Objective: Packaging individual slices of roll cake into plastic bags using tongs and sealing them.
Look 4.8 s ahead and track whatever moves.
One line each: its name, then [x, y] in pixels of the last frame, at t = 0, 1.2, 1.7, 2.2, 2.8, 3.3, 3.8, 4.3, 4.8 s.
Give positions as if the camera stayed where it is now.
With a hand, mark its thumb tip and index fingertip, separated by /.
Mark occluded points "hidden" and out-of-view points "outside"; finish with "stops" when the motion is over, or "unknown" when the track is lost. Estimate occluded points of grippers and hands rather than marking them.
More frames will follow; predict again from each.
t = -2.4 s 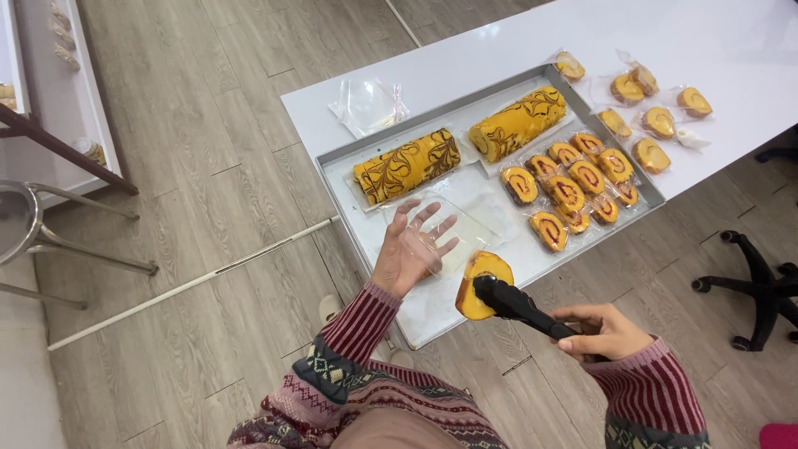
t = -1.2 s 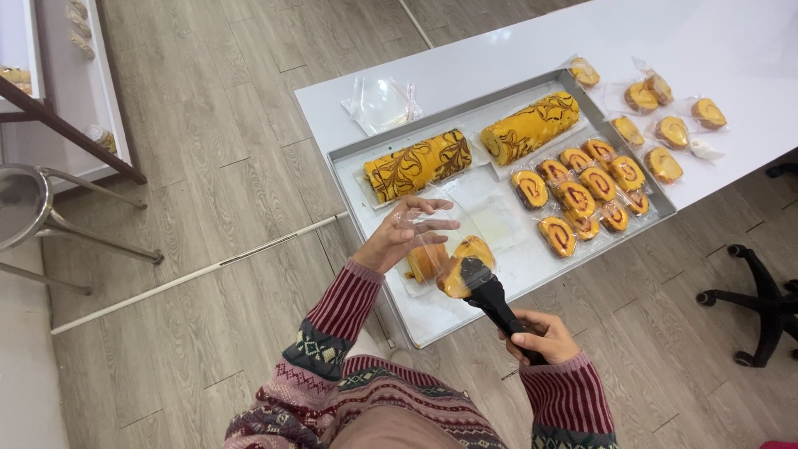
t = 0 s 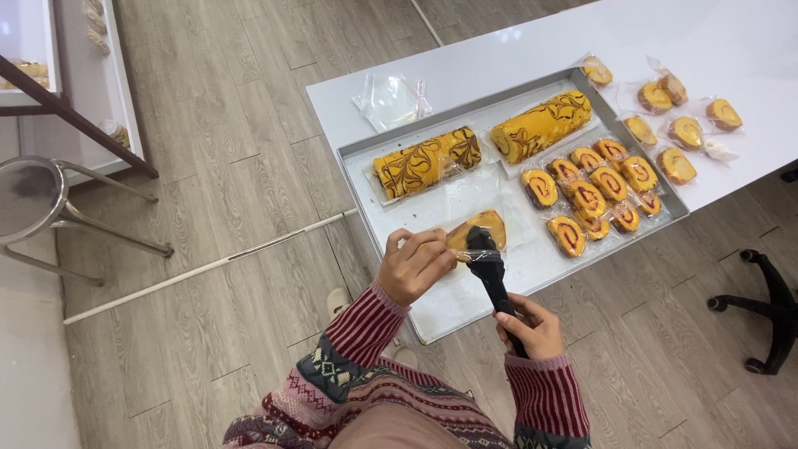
black tongs: [495, 284] [479, 292] [467, 291] [449, 256] [474, 256] [486, 263] [574, 309] [612, 319] [606, 333]
yellow roll cake slice: [476, 234] [460, 245] [452, 242] [445, 234] [474, 228] [488, 227] [540, 266] [536, 275] [536, 275]
clear plastic bag: [474, 224] [453, 235] [451, 237] [446, 232] [480, 237] [493, 240] [539, 269] [538, 277] [538, 277]
left hand: [454, 251]/[453, 255] [444, 264]/[443, 267] [459, 286]/[459, 289] [470, 278]/[465, 260] [496, 285]/[495, 283] [492, 285]/[493, 283] [561, 298]/[569, 287] [533, 239]/[534, 226] [428, 174]/[429, 178]
right hand: [500, 319]/[501, 302] [485, 317]/[478, 313] [470, 315]/[463, 310] [450, 307]/[466, 294] [472, 301]/[480, 295] [479, 298]/[484, 296] [570, 309]/[570, 326] [615, 302]/[613, 336] [612, 325]/[602, 358]

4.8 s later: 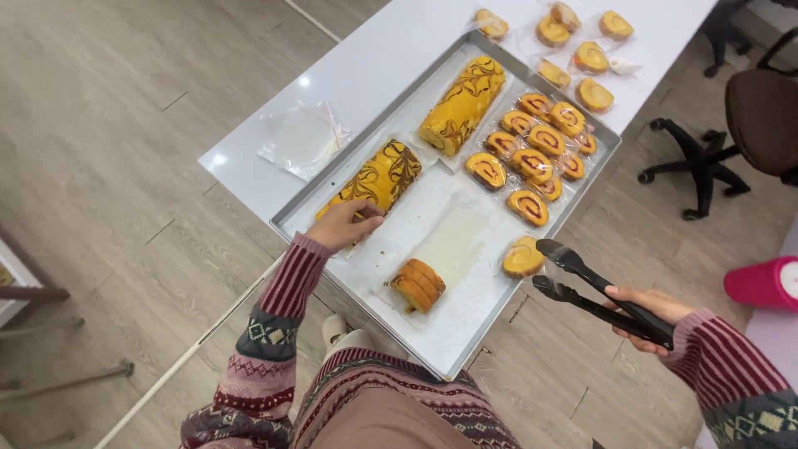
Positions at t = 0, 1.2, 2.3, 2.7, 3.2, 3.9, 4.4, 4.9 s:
black tongs: [602, 297] [588, 302] [616, 356] [598, 368] [555, 274] [540, 230] [567, 315] [567, 329]
clear plastic bag: hidden [309, 140] [304, 136] [295, 117] [325, 76] [469, 257] [463, 255] [491, 261]
left hand: [385, 221]/[386, 220] [293, 154]/[291, 144] [297, 156]/[291, 164] [287, 109]/[274, 110] [322, 102]/[321, 76] [347, 259]/[437, 212] [472, 266]/[455, 240] [513, 273]/[495, 240]
right hand: [606, 290]/[607, 320] [592, 303]/[603, 326] [635, 387]/[617, 381] [612, 399]/[594, 397] [563, 310]/[529, 283] [550, 282]/[503, 252] [577, 353]/[551, 325] [579, 362]/[557, 348]

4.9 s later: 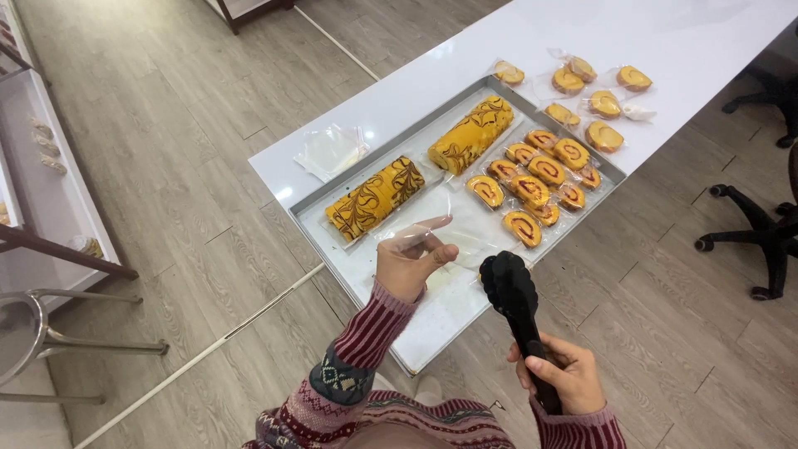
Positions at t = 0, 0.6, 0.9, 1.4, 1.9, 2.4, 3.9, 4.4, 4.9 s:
black tongs: [524, 327] [496, 309] [479, 300] [480, 294] [476, 292] [451, 325] [467, 295] [483, 284] [486, 270]
yellow roll cake slice: [411, 277] [411, 277] [411, 277] [411, 277] [411, 277] [411, 277] [411, 277] [428, 273] [427, 276]
clear plastic bag: [439, 237] [439, 235] [424, 233] [440, 220] [452, 248] [429, 265] [295, 282] [285, 284] [275, 282]
left hand: [457, 249]/[448, 223] [468, 296]/[480, 250] [456, 299]/[463, 273] [450, 269]/[453, 241] [453, 288]/[447, 251] [404, 309]/[415, 215] [284, 288]/[264, 250] [276, 289]/[257, 255] [264, 290]/[246, 257]
right hand: [528, 357]/[514, 347] [506, 337]/[492, 337] [488, 327]/[477, 326] [486, 316]/[468, 305] [483, 316]/[461, 299] [481, 348]/[431, 340] [476, 327]/[491, 302] [502, 300]/[508, 286] [504, 277]/[505, 271]

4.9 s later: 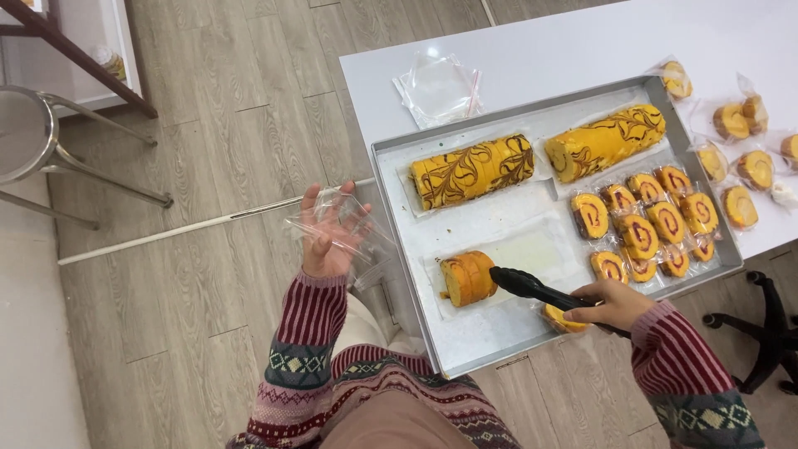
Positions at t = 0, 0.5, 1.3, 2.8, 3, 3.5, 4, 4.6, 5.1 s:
black tongs: [549, 296] [554, 295] [552, 292] [580, 262] [592, 300] [568, 377] [556, 368] [548, 353] [510, 331]
yellow roll cake slice: [483, 273] [483, 275] [484, 274] [523, 240] [526, 261] [505, 326] [500, 317] [501, 299] [483, 275]
clear plastic bag: [343, 234] [331, 227] [325, 223] [359, 228] [398, 215] [465, 245] [480, 254] [498, 260] [494, 243]
left hand: [328, 239]/[314, 187] [316, 234]/[305, 184] [313, 235]/[302, 186] [337, 208]/[344, 185] [375, 194]/[383, 181] [447, 222]/[454, 195] [477, 253]/[479, 204] [482, 259]/[494, 214] [484, 252]/[502, 188]
right hand: [568, 315]/[566, 305] [575, 313]/[572, 315] [568, 308]/[567, 302] [599, 279]/[584, 277] [614, 325]/[601, 335] [590, 412]/[578, 414] [570, 396]/[565, 403] [560, 383]/[544, 383] [517, 363]/[518, 330]

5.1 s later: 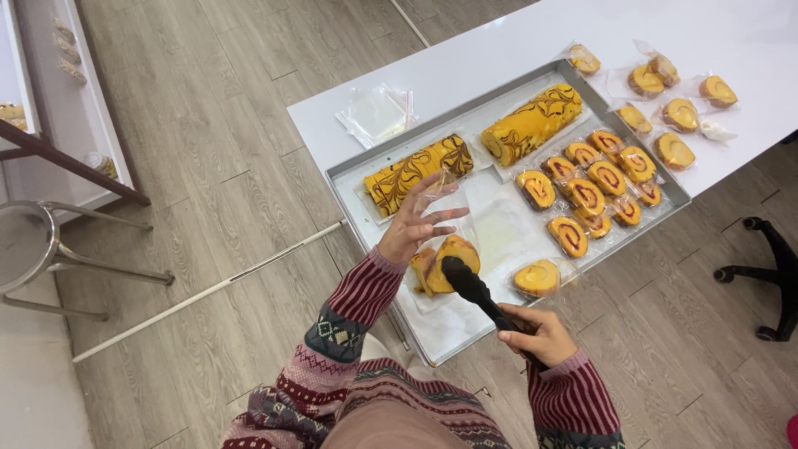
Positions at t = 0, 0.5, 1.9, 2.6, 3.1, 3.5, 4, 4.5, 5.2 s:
black tongs: [489, 307] [486, 298] [486, 284] [480, 278] [467, 275] [464, 276] [464, 277] [467, 278] [489, 270]
yellow roll cake slice: [454, 263] [465, 244] [465, 230] [463, 223] [454, 221] [451, 224] [458, 220] [464, 222] [492, 216]
clear plastic bag: [440, 222] [465, 216] [459, 206] [451, 199] [441, 202] [446, 208] [454, 206] [462, 211] [491, 223]
left hand: [431, 230]/[436, 175] [458, 262]/[441, 182] [430, 239]/[434, 221] [432, 246]/[435, 216] [439, 265]/[436, 248] [447, 267]/[442, 263] [467, 227]/[457, 226] [468, 227]/[462, 227] [473, 268]/[470, 256]
right hand: [501, 335]/[496, 305] [489, 325]/[488, 297] [484, 308]/[481, 283] [482, 300]/[472, 300] [466, 298]/[461, 283] [463, 302]/[468, 282] [451, 298]/[471, 279] [454, 298]/[477, 279] [479, 294]/[488, 278]

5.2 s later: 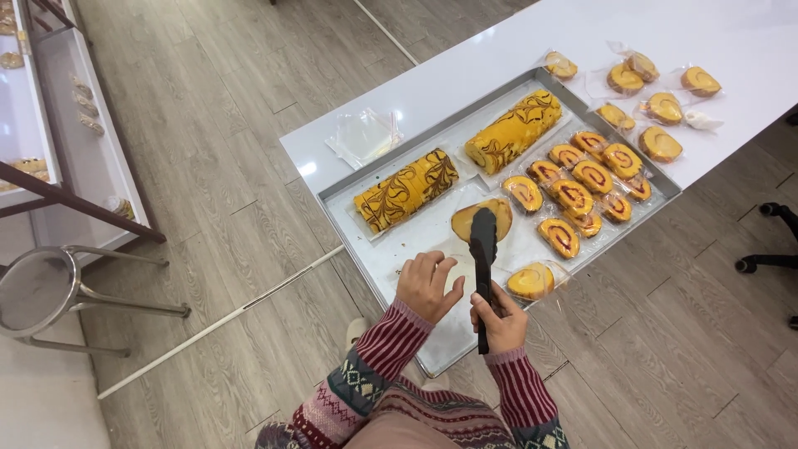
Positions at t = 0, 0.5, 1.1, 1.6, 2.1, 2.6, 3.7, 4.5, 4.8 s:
black tongs: [483, 274] [474, 276] [471, 283] [466, 290] [465, 292] [474, 280] [469, 334] [507, 337] [591, 351]
yellow roll cake slice: [481, 221] [469, 220] [463, 227] [459, 234] [464, 238] [467, 225] [435, 288] [446, 269] [447, 262]
clear plastic bag: [478, 227] [466, 230] [462, 235] [458, 248] [464, 253] [468, 241] [439, 300] [451, 278] [459, 275]
left hand: [460, 273]/[455, 261] [440, 258]/[438, 261] [434, 258]/[429, 260] [445, 285]/[442, 290] [456, 293]/[454, 294] [428, 231]/[427, 211] [450, 259]/[469, 283] [447, 239]/[464, 272] [455, 245]/[465, 255]
right hand: [475, 299]/[483, 282] [471, 294]/[468, 284] [471, 296]/[459, 294] [471, 295]/[452, 295] [464, 296]/[457, 313] [469, 295]/[465, 307] [469, 355]/[472, 364] [507, 354]/[519, 370] [601, 380]/[564, 346]

